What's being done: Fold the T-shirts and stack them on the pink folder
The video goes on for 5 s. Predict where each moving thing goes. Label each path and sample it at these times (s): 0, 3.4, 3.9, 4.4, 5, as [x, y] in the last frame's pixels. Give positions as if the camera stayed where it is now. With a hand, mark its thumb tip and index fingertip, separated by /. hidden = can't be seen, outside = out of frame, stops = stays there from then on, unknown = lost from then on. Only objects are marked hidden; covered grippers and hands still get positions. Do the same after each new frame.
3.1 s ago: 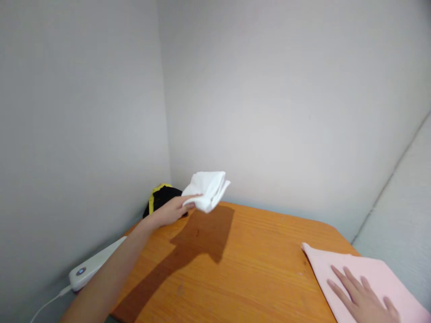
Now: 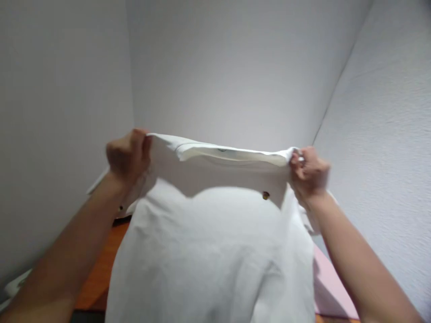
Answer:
white T-shirt: [215, 238] [202, 256] [202, 256] [202, 256] [202, 251]
left hand: [149, 142]/[143, 137] [174, 228]/[170, 215] [174, 227]/[170, 216] [175, 218]/[174, 208] [183, 213]/[180, 205]

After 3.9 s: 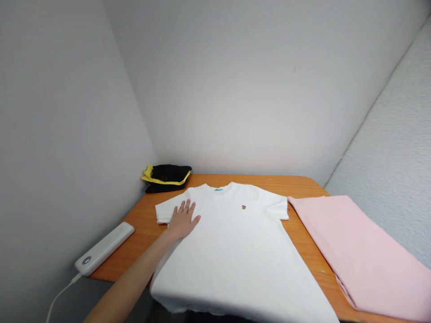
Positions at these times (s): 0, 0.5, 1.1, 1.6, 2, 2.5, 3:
white T-shirt: [232, 249] [232, 249] [232, 237] [228, 239] [230, 243] stops
left hand: [200, 216]/[194, 204] [199, 206]/[197, 196] [207, 201]/[203, 192] [298, 276]/[293, 265] [313, 309]/[310, 284] unknown

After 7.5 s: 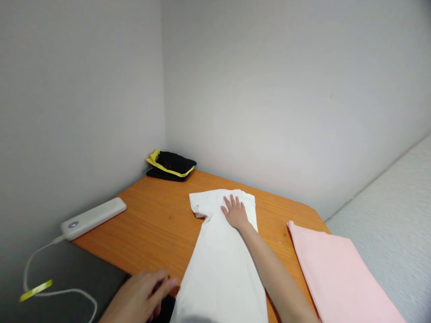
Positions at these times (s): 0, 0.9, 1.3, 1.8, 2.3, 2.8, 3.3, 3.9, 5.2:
white T-shirt: [222, 258] [220, 249] [220, 236] [220, 244] [222, 253] [229, 250] [224, 246] stops
left hand: [178, 274]/[166, 299] [192, 197]/[191, 198] [204, 194]/[202, 191] [206, 189]/[202, 192] [240, 194]/[237, 193] [225, 221]/[229, 213] [211, 221]/[217, 224] [210, 227]/[213, 227] [220, 230]/[225, 214]
right hand: [222, 207]/[225, 198] [223, 204]/[228, 195] [219, 210]/[226, 198] [214, 217]/[225, 201] unknown

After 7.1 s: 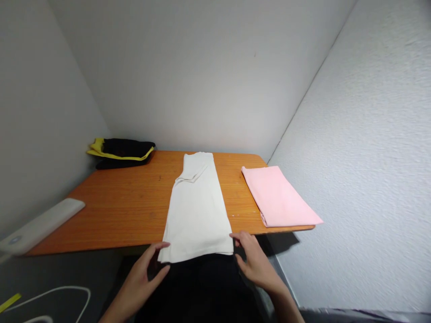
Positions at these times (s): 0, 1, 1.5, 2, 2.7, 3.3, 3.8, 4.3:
white T-shirt: [199, 208] [200, 229] [197, 218] [196, 218] [196, 218] [202, 214] [244, 208] [286, 197]
right hand: [239, 256]/[229, 240] [251, 239]/[245, 242] [218, 181]/[220, 185] [203, 194]/[205, 183] [206, 198]/[211, 185] [230, 244]/[238, 237] [279, 226]/[285, 222] [312, 208]/[317, 207]

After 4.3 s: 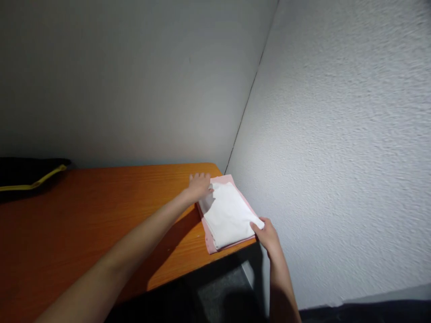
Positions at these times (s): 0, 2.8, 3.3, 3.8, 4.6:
white T-shirt: [229, 215] hidden hidden [217, 213] [217, 213]
black T-shirt: [27, 170] outside outside [13, 251] [18, 272]
left hand: [214, 191]/[210, 180] [34, 171]/[26, 170] [14, 152]/[17, 151] [77, 236]/[90, 239] [77, 270]/[87, 252]

